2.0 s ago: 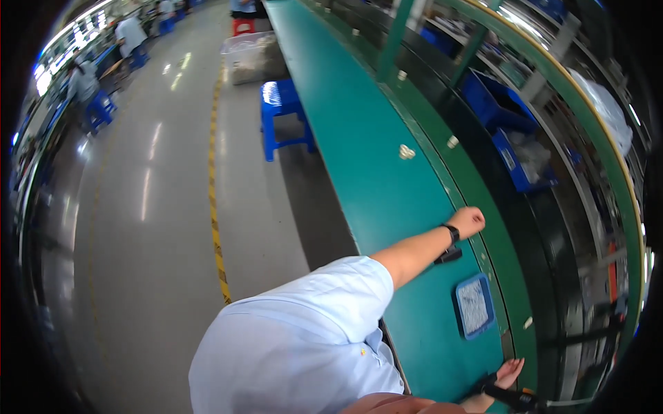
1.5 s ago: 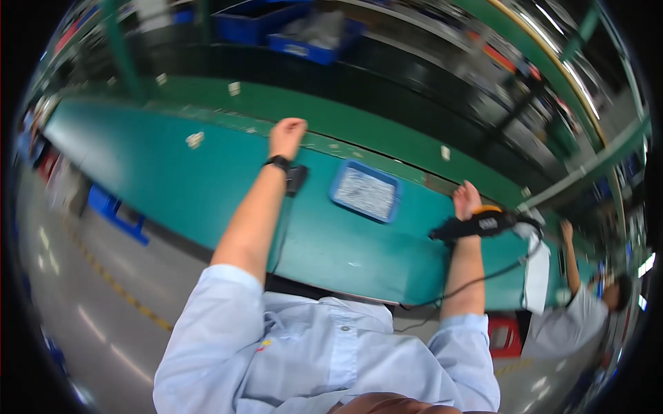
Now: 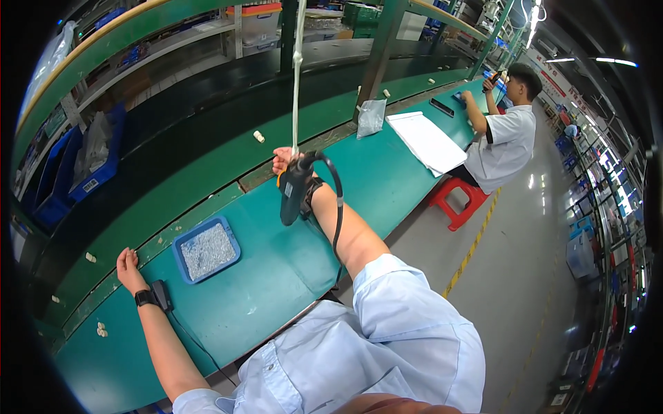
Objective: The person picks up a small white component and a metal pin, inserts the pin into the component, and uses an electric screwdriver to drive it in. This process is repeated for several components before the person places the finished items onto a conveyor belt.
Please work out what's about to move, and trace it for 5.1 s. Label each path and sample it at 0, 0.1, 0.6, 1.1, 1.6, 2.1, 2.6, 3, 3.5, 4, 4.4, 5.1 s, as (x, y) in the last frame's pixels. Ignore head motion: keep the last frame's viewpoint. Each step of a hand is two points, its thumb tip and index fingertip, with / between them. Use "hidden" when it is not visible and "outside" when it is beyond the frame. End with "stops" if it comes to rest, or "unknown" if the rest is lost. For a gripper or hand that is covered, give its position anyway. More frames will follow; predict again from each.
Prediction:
black and orange electric screwdriver: (294, 189) (294, 189) (294, 189) (294, 189) (294, 189) (294, 189) (284, 218) (279, 208) (282, 197) (223, 180) (225, 183) (220, 184)
small white cylindrical component: (90, 258) (90, 258) (90, 258) (90, 258) (90, 258) (90, 258) (90, 258) (116, 237) (178, 248) (240, 283) (230, 283) (230, 283)
left hand: (126, 253)/(127, 249) (126, 254)/(127, 249) (129, 259)/(130, 255) (133, 260)/(134, 256) (134, 260)/(134, 257) (132, 256)/(132, 252) (119, 248)/(111, 245) (112, 242)/(103, 239) (177, 249)/(173, 241) (250, 288)/(245, 278) (237, 285)/(231, 273) (215, 250)/(213, 246)
right hand: (279, 150)/(277, 151) (279, 152)/(277, 154) (278, 159)/(275, 161) (276, 163)/(273, 164) (276, 163)/(273, 165) (296, 153)/(277, 148) (303, 242)/(262, 202) (276, 226)/(267, 197) (273, 211)/(271, 189) (210, 183)/(201, 150) (210, 189)/(205, 156) (205, 191)/(202, 170)

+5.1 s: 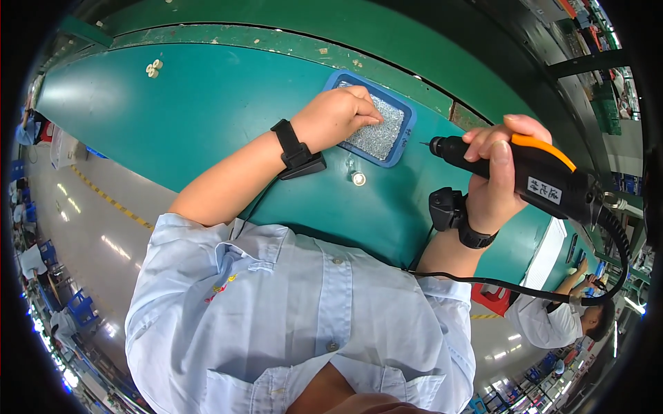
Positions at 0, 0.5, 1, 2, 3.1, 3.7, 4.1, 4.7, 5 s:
black and orange electric screwdriver: (521, 172) (495, 196) (484, 210) (434, 192) (496, 191) (492, 197) (482, 225) (467, 229) (454, 214)
tiny metal pin: (381, 122) (385, 158) (378, 169) hidden hidden hidden hidden hidden hidden
tiny metal pin: hidden hidden hidden hidden hidden hidden (379, 174) (349, 190) (347, 186)
left hand: (374, 127)/(377, 121) (375, 156)/(378, 148) (374, 171)/(379, 156) (364, 190)/(368, 177) (367, 135)/(367, 130) (378, 156)/(382, 150) (374, 178)/(374, 171) (369, 191)/(370, 176) (363, 190)/(370, 171)
right hand: (498, 144)/(513, 115) (504, 187)/(504, 153) (493, 208)/(484, 166) (403, 173)/(408, 156) (506, 183)/(497, 149) (508, 179)/(500, 154) (508, 225)/(499, 184) (471, 234)/(466, 191) (443, 207)/(440, 171)

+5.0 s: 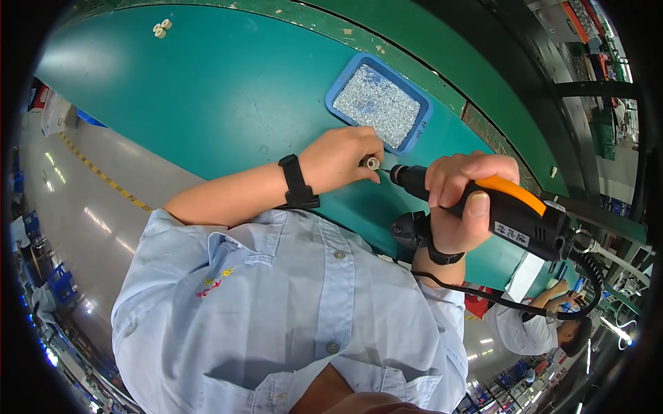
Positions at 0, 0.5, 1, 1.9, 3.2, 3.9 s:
black and orange electric screwdriver: (489, 208) (472, 191) (462, 181) (451, 179) (497, 235) (456, 220)
small white cylindrical component: (372, 162) (367, 166) (368, 165) (370, 165) (365, 165) (370, 179)
left hand: (371, 177)/(381, 159) (365, 177)/(377, 160) (365, 175)/(373, 160) (365, 176)/(372, 162) (361, 175)/(375, 161) (365, 189)/(372, 176)
right hand: (480, 201)/(473, 165) (451, 176)/(447, 151) (431, 159)/(430, 147) (422, 154)/(425, 143) (525, 293)/(537, 193) (485, 290)/(460, 176)

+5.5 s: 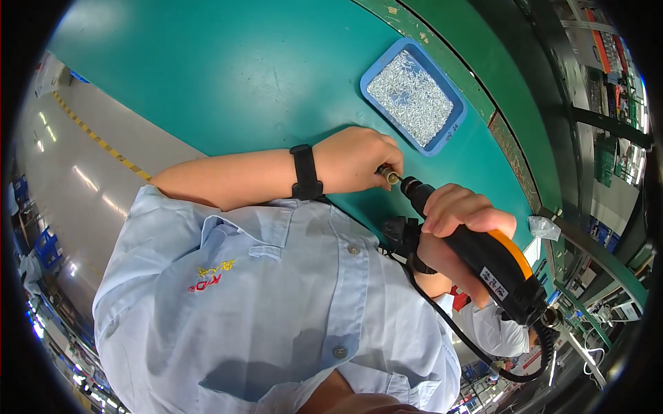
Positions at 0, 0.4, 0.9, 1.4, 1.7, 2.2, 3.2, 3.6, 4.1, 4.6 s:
black and orange electric screwdriver: (479, 249) (478, 254) (481, 238) (527, 233) (505, 212) (496, 212) (501, 218) (499, 209) (496, 210) (500, 214)
small white cylindrical component: (391, 176) (390, 179) (393, 176) (393, 164) (390, 162) (386, 164) (395, 72) outside outside outside
left hand: (383, 184)/(393, 174) (383, 187)/(392, 178) (385, 184)/(393, 174) (387, 176)/(395, 165) (385, 176)/(397, 164) (382, 177)/(395, 166) (393, 83)/(403, 65) outside outside outside
right hand: (475, 321)/(483, 216) (472, 321)/(478, 223) (479, 307)/(481, 209) (537, 299)/(555, 202) (520, 262)/(519, 176) (501, 257)/(495, 170) (503, 260)/(496, 181) (503, 246)/(494, 176) (498, 237)/(490, 180) (495, 223)/(492, 186)

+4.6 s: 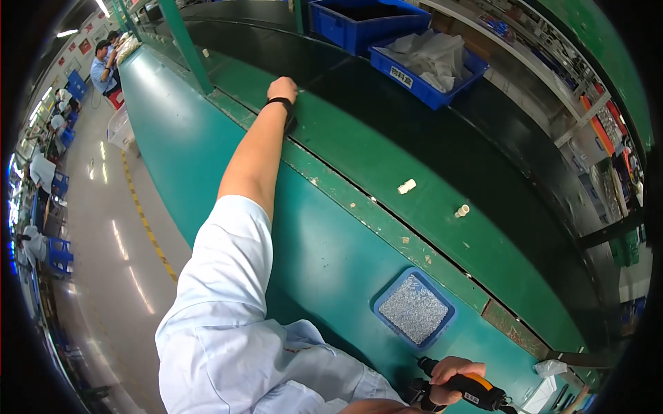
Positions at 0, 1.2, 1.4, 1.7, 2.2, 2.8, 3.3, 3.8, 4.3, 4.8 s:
black and orange electric screwdriver: (466, 386) (507, 404) (507, 400) (502, 392) (476, 411) outside (448, 408) (435, 397) (429, 392) (474, 413)
tiny metal pin: hidden hidden hidden (426, 307) (413, 349) (399, 375) (387, 377) hidden hidden hidden
left hand: (296, 92)/(296, 87) (402, 321)/(406, 315) (409, 314)/(409, 309) (419, 306)/(423, 303) (406, 348)/(413, 344) (396, 364)/(397, 359) (384, 356)/(394, 346) unknown
right hand: (456, 394)/(465, 367) (516, 408)/(537, 372) (518, 404)/(534, 372) (510, 388)/(525, 357) outside/(501, 393) outside/(479, 413) (447, 412)/(455, 386) (424, 392)/(434, 369) (415, 383)/(424, 368) outside/(501, 399)

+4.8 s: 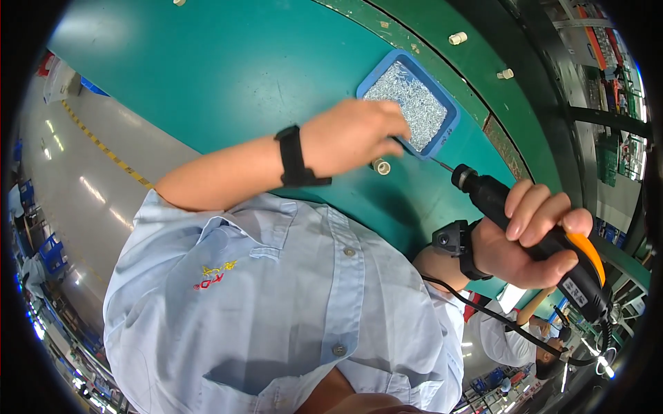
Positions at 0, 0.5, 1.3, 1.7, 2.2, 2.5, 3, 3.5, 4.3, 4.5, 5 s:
black and orange electric screwdriver: (536, 239) (539, 226) (547, 225) (542, 226) (525, 236) (521, 228) (493, 210) (479, 201) (474, 203) (478, 192) (518, 243)
tiny metal pin: hidden hidden (426, 101) (424, 139) (411, 162) (418, 171) hidden hidden hidden hidden hidden
left hand: (390, 148)/(398, 138) (405, 103)/(408, 99) (418, 102)/(420, 94) (416, 137)/(421, 129) (405, 169)/(404, 157) (390, 168)/(392, 155) (377, 173)/(388, 159) stops
right hand: (567, 270)/(567, 215) (565, 235)/(560, 194) (572, 225)/(568, 188) (570, 241)/(570, 188) (550, 280)/(553, 208) (542, 251)/(540, 193) (496, 209)/(486, 169) (470, 190)/(464, 164) (455, 181)/(459, 159) (449, 169)/(455, 149) (536, 325)/(567, 199)

